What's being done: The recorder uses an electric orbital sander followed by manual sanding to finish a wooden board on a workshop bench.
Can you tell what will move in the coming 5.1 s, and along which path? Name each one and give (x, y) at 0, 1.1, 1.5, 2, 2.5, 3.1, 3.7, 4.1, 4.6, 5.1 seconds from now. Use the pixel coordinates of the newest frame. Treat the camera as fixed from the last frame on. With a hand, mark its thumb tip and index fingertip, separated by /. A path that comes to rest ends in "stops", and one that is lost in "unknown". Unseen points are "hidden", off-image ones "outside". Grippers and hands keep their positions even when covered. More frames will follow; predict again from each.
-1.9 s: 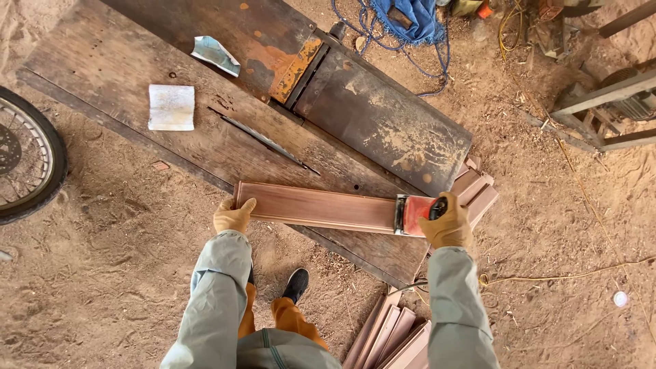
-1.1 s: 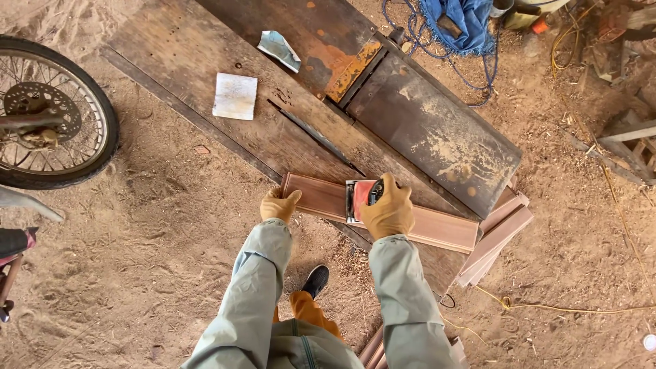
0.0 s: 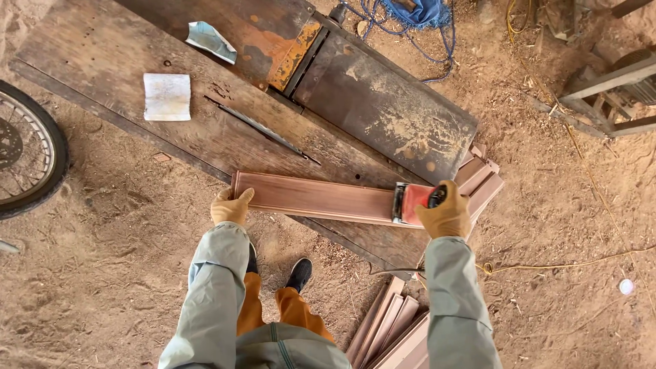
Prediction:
red electric orbital sander: (417, 204) (382, 203) (316, 194) (318, 193) (401, 202) (437, 211) (383, 206) (338, 200) (308, 195) (384, 200)
right hand: (420, 205)/(440, 186) (386, 194)/(398, 182) (314, 184)/(329, 170) (309, 180)/(332, 169) (405, 198)/(421, 183) (440, 214)/(461, 192) (388, 202)/(402, 185) (338, 195)/(353, 174) (299, 178)/(319, 171) (389, 194)/(406, 178)

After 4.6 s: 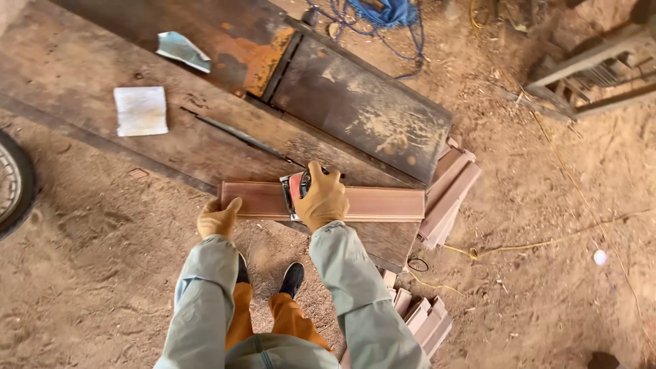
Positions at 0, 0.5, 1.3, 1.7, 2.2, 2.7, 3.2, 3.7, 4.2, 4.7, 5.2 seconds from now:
red electric orbital sander: (301, 195) (375, 194) (428, 207) (413, 206) (348, 202) (277, 195) (207, 194) (214, 197) (238, 189) (252, 188) (210, 194)
reddish wooden board: (322, 203) (321, 202) (322, 205) (322, 207) (328, 202) (323, 204) (317, 203) (317, 200) (311, 197) (306, 198) (318, 197)
left hand: (239, 201)/(229, 201) (240, 200)/(228, 202) (242, 201)/(229, 203) (242, 201)/(230, 205) (200, 186)/(232, 198) (184, 194)/(231, 201) (184, 194)/(236, 202) (186, 196)/(238, 202) (174, 195)/(230, 201) (169, 193)/(226, 200) (183, 195)/(232, 201)
right hand: (291, 178)/(310, 170) (380, 187)/(395, 170) (432, 207)/(450, 188) (417, 209)/(434, 188) (349, 200)/(364, 177) (280, 189)/(289, 168) (207, 198)/(220, 166) (213, 192)/(231, 169) (237, 183)/(253, 163) (253, 186)/(266, 163) (204, 188)/(225, 167)

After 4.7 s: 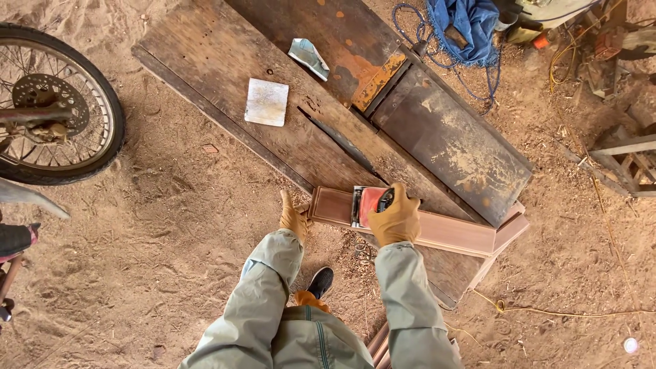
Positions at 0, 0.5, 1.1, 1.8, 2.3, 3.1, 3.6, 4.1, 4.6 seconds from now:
red electric orbital sander: (373, 206) (340, 204) (362, 213) (470, 234) (470, 238) (495, 243) (513, 245) (463, 238) (468, 237)
reddish wooden board: (401, 222) (406, 222) (408, 225) (413, 226) (416, 232) stops
left hand: (282, 190)/(322, 205) (287, 192)/(322, 206) (299, 195)/(322, 209) (342, 215)/(325, 208) (403, 249)/(400, 208) (396, 256)/(398, 213) (395, 258)/(397, 213) (395, 255)/(393, 206) (394, 254)/(394, 207)
right hand: (375, 205)/(391, 187) (337, 198)/(357, 184) (360, 206)/(378, 192) (476, 236)/(499, 218) (472, 239)/(492, 220) (498, 242)/(519, 227) (518, 245)/(540, 231) (468, 235)/(485, 219) (472, 234)/(486, 220)

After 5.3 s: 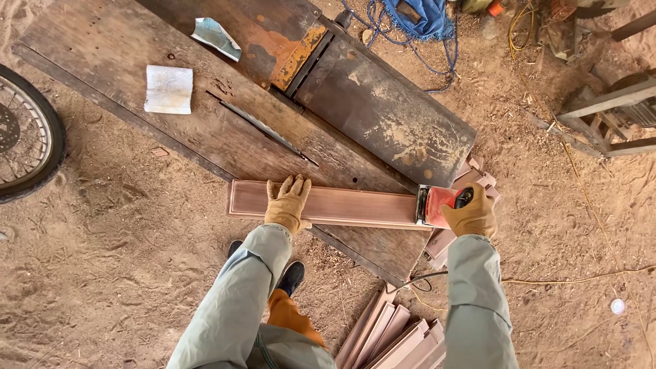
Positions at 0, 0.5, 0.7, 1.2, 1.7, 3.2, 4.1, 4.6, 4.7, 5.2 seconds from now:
red electric orbital sander: (441, 206) (393, 201) (370, 199) (330, 194) (387, 198) (344, 196) (373, 197) (437, 206) stops
reddish wooden board: (331, 206) (330, 203) (334, 202) (336, 204) (337, 206) (341, 204) stops
left hand: (312, 229)/(308, 179) (311, 230)/(307, 178) (309, 235)/(292, 175) (300, 225)/(280, 176) (298, 229)/(280, 177) (303, 229)/(284, 178) stops
right hand: (446, 206)/(468, 187) (398, 199)/(417, 178) (371, 197)/(387, 176) (330, 186)/(349, 164) (392, 195)/(409, 179) (347, 189)/(363, 169) (376, 194)/(392, 177) (442, 206)/(462, 187) stops

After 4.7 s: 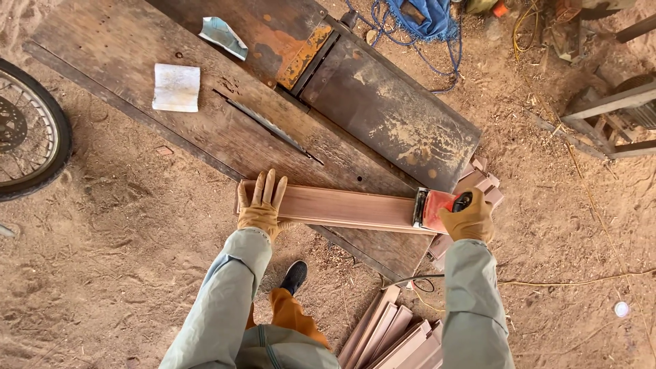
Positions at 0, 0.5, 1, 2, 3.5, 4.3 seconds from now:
red electric orbital sander: (439, 210) (436, 212) (379, 210) (291, 207) (422, 228) (311, 206)
reddish wooden board: (339, 207) (342, 208) (342, 212) (331, 218) (320, 223) (332, 226)
left hand: (300, 230)/(283, 179) (303, 229)/(285, 178) (229, 197)/(249, 208) (238, 203)/(242, 202) (226, 198)/(224, 195) (239, 193)/(240, 192)
right hand: (444, 209)/(465, 192) (442, 208)/(462, 194) (383, 208)/(403, 187) (288, 204)/(308, 187) (424, 228)/(447, 212) (310, 204)/(334, 184)

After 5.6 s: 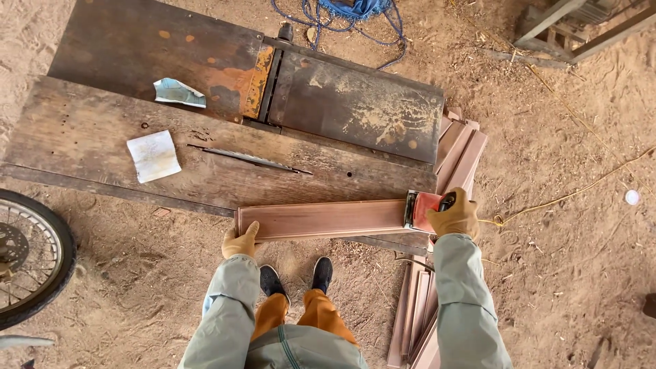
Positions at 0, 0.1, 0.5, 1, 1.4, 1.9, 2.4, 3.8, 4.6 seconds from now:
red electric orbital sander: (427, 211) (421, 212) (348, 211) (379, 209) (422, 204) (396, 212) (395, 212) (343, 191) (333, 194)
reddish wooden board: (334, 217) (334, 217) (336, 218) (338, 217) (339, 218) (333, 217) (336, 201) (337, 198) (340, 203)
left hand: (255, 222)/(244, 224) (255, 221)/(244, 223) (255, 223)/(246, 225) (260, 223)/(247, 224) (260, 225)/(251, 229) (265, 222)/(220, 212) (299, 233)/(298, 194) (275, 224)/(265, 179) (277, 227)/(267, 184)
right hand: (434, 211)/(448, 195) (429, 212)/(441, 195) (343, 199)/(363, 190) (379, 200)/(399, 186) (430, 205)/(443, 185) (401, 211)/(414, 194) (402, 215)/(420, 195) (345, 192)/(360, 171) (329, 181)/(348, 167)

